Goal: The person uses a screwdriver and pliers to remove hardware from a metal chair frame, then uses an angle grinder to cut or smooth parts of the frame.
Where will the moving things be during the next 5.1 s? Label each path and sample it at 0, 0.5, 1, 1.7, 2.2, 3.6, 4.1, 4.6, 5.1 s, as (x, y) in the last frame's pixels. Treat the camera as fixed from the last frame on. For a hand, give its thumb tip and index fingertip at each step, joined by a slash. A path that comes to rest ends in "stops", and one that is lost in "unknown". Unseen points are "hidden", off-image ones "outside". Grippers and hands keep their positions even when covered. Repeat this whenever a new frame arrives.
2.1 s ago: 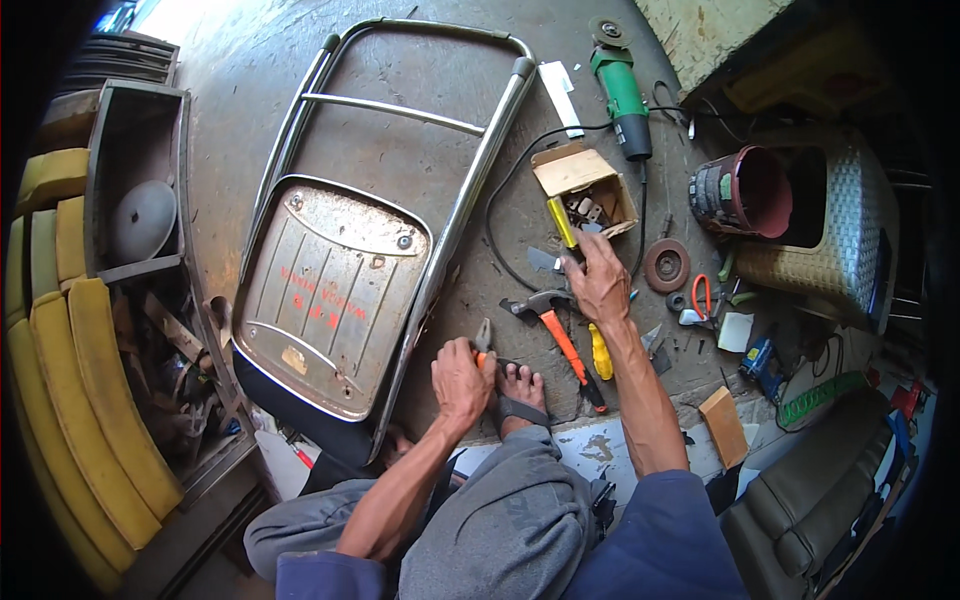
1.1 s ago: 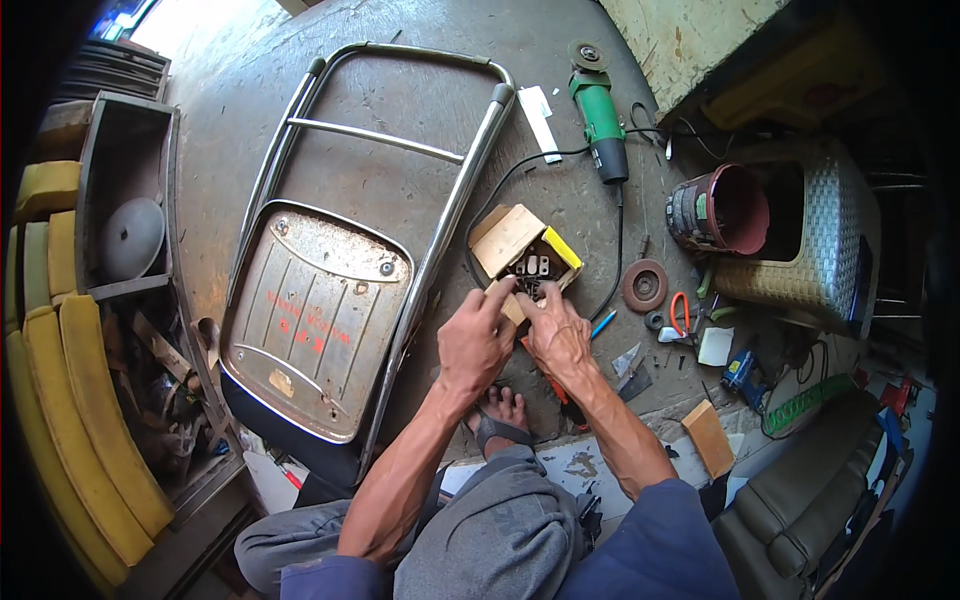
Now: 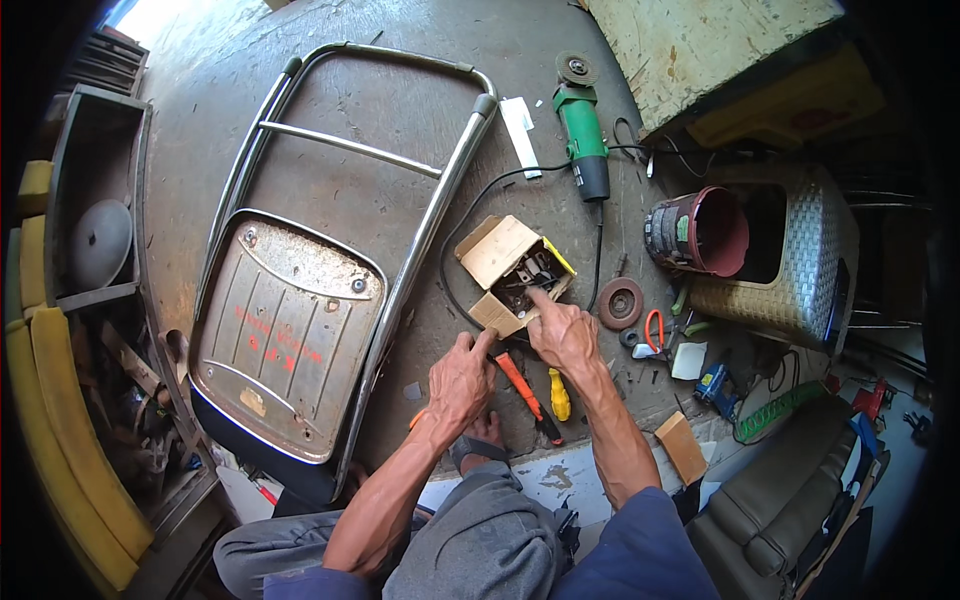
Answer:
metal folding chair: (315, 282) (315, 282) (315, 282) (315, 282) (315, 282) (327, 303) (325, 303) (311, 299) (324, 294)
small screw with washer: hidden hidden (471, 356) (473, 361) (414, 360) (314, 425) stops
left hand: (484, 366)/(492, 334) (479, 357)/(477, 347) (467, 358)/(468, 356) (464, 366)/(468, 357) (422, 365)/(412, 345) (317, 425)/(338, 413) (317, 428)/(342, 414) (301, 437)/(333, 413) (336, 428)/(343, 409)
right hand: (539, 321)/(533, 297) (538, 323)/(530, 313) (523, 333)/(522, 328) (484, 361)/(480, 353) (435, 357)/(426, 347) (326, 427)/(324, 419) (327, 423)/(320, 416) (325, 421)/(321, 414) (484, 367)/(482, 350)

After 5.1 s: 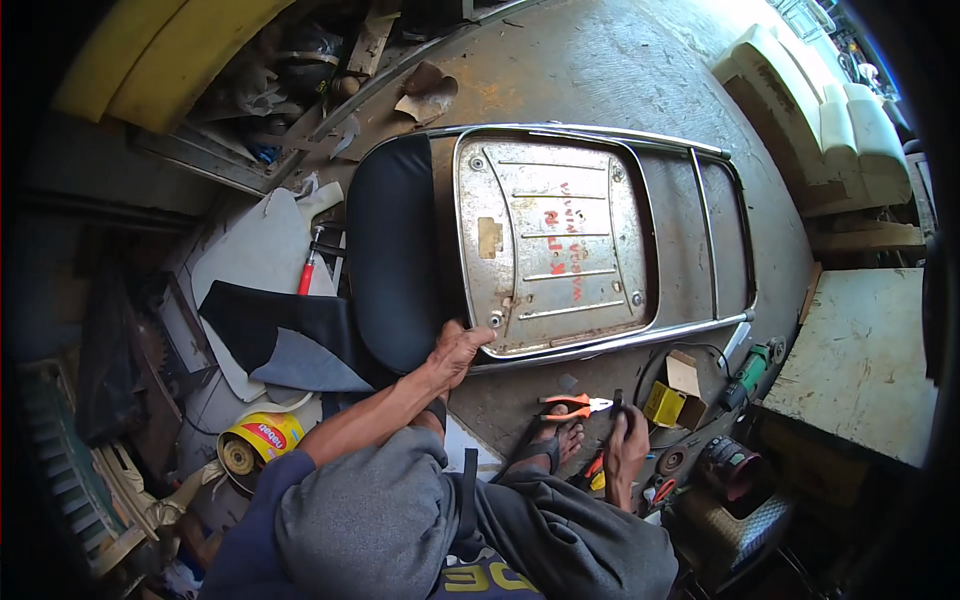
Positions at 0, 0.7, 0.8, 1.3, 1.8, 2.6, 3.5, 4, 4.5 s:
metal folding chair: (552, 243) (553, 244) (552, 245) (559, 244) (564, 245) (570, 249) (574, 265) (574, 279) (571, 263)
yellow-handled screwdriver: (598, 480) (614, 473) (626, 472) (568, 379) (509, 341) (485, 336) (491, 339) stops
left hand: (491, 334)/(496, 326) (496, 328)/(493, 325) (497, 329)/(493, 327) (501, 338)/(503, 330) (505, 341)/(504, 339) (514, 342)/(505, 343) (508, 356)/(492, 355) (498, 363)/(485, 370) (507, 316)/(497, 346)
right hand: (619, 419)/(625, 408) (611, 475)/(618, 476) (616, 480)/(623, 482) (604, 419)/(600, 382) (563, 388)/(555, 351) (538, 392)/(533, 348) (525, 384)/(543, 356) (518, 377)/(528, 364) (517, 379)/(538, 372)

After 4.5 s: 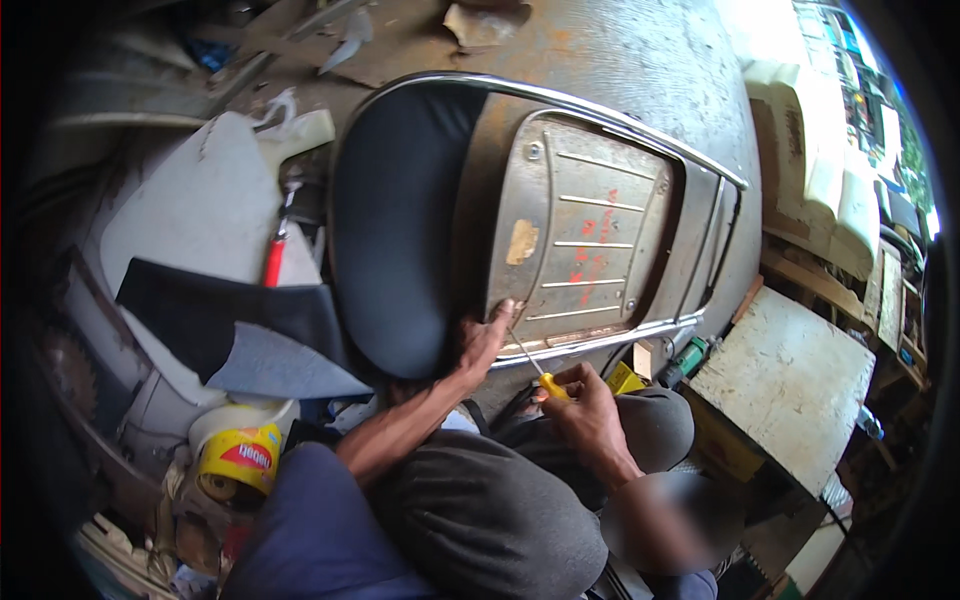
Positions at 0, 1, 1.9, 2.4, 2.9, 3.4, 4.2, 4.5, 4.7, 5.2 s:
yellow-handled screwdriver: (546, 379) (518, 361) (517, 356) (530, 371) (551, 378) (630, 426) (563, 423) (556, 422) (552, 426) (533, 438)
left hand: (510, 304)/(480, 318) (505, 295)/(457, 311) (500, 291)/(455, 307) (492, 286)/(463, 296) (502, 290)/(477, 302) (473, 296)/(453, 278) (474, 322)/(473, 306) (471, 327)/(466, 308) (474, 322)/(469, 308) (465, 304)/(461, 284)
right hand: (546, 399)/(557, 386) (527, 394)/(530, 368) (517, 387)/(530, 373) (535, 399)/(548, 377) (568, 386)/(551, 375) (646, 447)/(648, 410) (564, 442)/(565, 421) (563, 440)/(559, 423) (558, 440)/(558, 423) (570, 424)/(574, 417)

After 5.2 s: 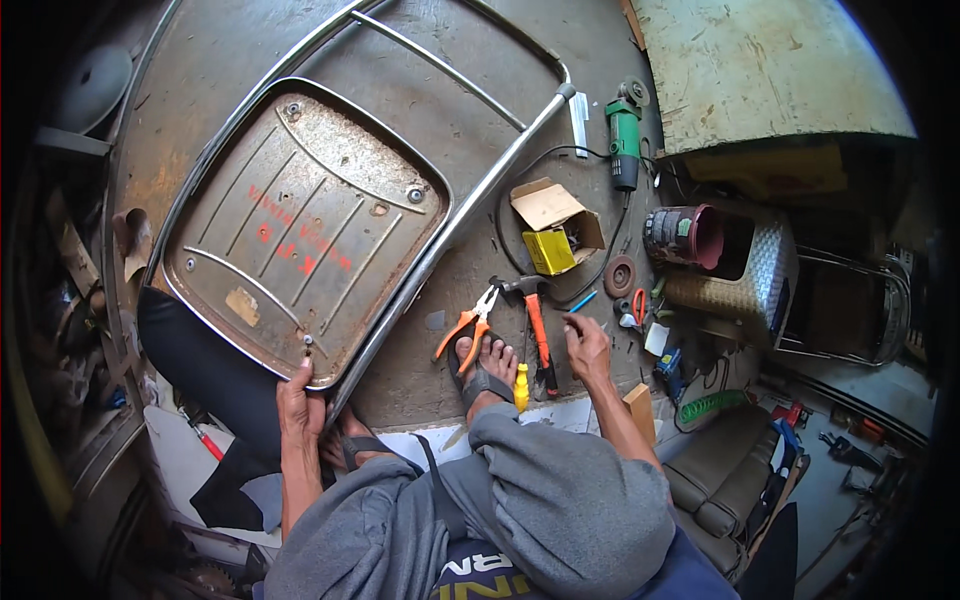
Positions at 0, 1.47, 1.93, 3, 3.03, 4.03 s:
metal folding chair: (322, 210) (306, 228) (288, 241) (288, 241) (287, 242) (313, 242)
left hand: (307, 361)/(307, 344) (338, 339)/(345, 336) (304, 345)/(325, 332) (296, 344)/(317, 338) (296, 344)/(317, 337) (327, 345)/(338, 335)
right hand: (566, 328)/(567, 316) (323, 355)/(328, 339) (329, 359)/(329, 345) (324, 352)/(327, 343) (324, 353)/(327, 344) (345, 356)/(336, 343)

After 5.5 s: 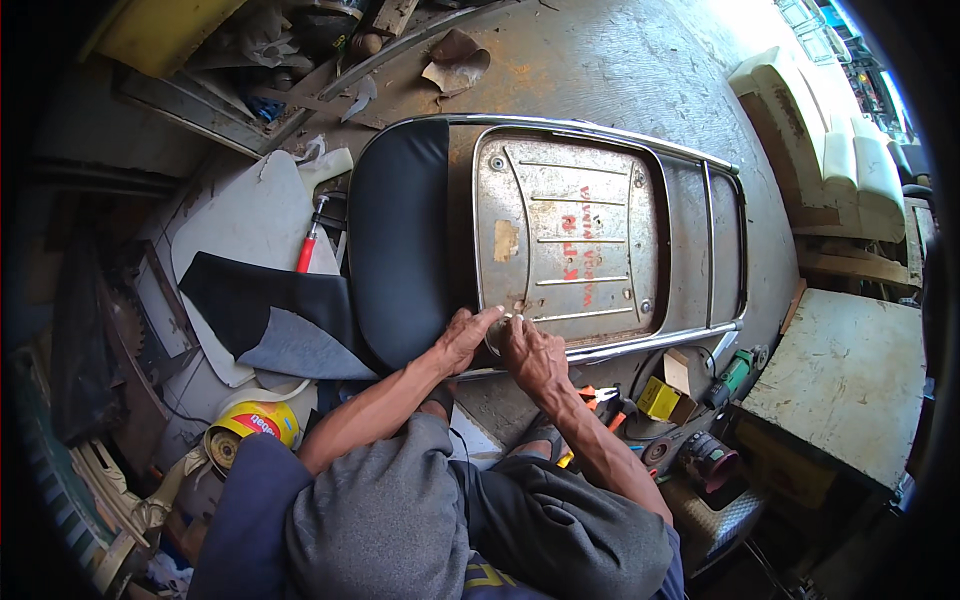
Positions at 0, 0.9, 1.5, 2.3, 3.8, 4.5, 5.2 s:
small screw with washer: (509, 318) hidden hidden (511, 317) (570, 328) (547, 340) (551, 343)
left hand: (503, 310)/(503, 321) (499, 310)/(502, 320) (498, 305)/(502, 314) (493, 300)/(497, 311) (563, 325)/(563, 318) (544, 335)/(545, 336) (547, 340)/(547, 341)
right hand: (505, 340)/(514, 328) (502, 334)/(508, 325) (504, 333)/(513, 316) (519, 330)/(523, 318) (585, 341)/(576, 339) (555, 351)/(559, 338) (555, 360)/(565, 346)

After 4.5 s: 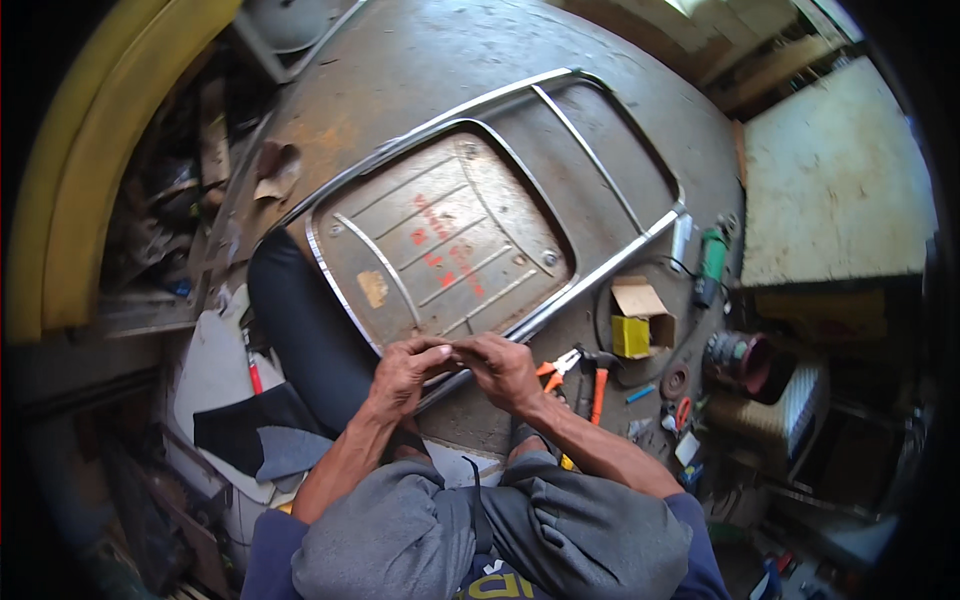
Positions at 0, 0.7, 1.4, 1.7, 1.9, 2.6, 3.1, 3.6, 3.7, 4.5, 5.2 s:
orange-handled pliers: (557, 369) (557, 369) (557, 369) (557, 369) (557, 369) (557, 369) (557, 369) (557, 369) (557, 369) (557, 369) (519, 364)
small screw with washer: (450, 351) (454, 352) (513, 318) (495, 321) (484, 323) (441, 330) (435, 333) (457, 325) (455, 326) (475, 318) (478, 313)
left hand: (445, 348)/(454, 347) (450, 350)/(457, 350) (443, 339)/(439, 332) (467, 313)/(466, 299) (475, 311)/(475, 301) (416, 322)/(418, 313) (424, 328)/(426, 323) (442, 328)/(443, 323) (447, 330)/(452, 322) (462, 339)/(463, 327) (472, 333)/(468, 319)
right hand: (461, 356)/(457, 344) (466, 364)/(465, 348) (517, 324)/(514, 314) (546, 360)/(566, 359) (543, 377)/(571, 368) (454, 331)/(455, 323) (445, 342)/(445, 335) (467, 331)/(469, 321) (466, 326)/(469, 319) (535, 387)/(561, 379) (516, 353)/(543, 336)

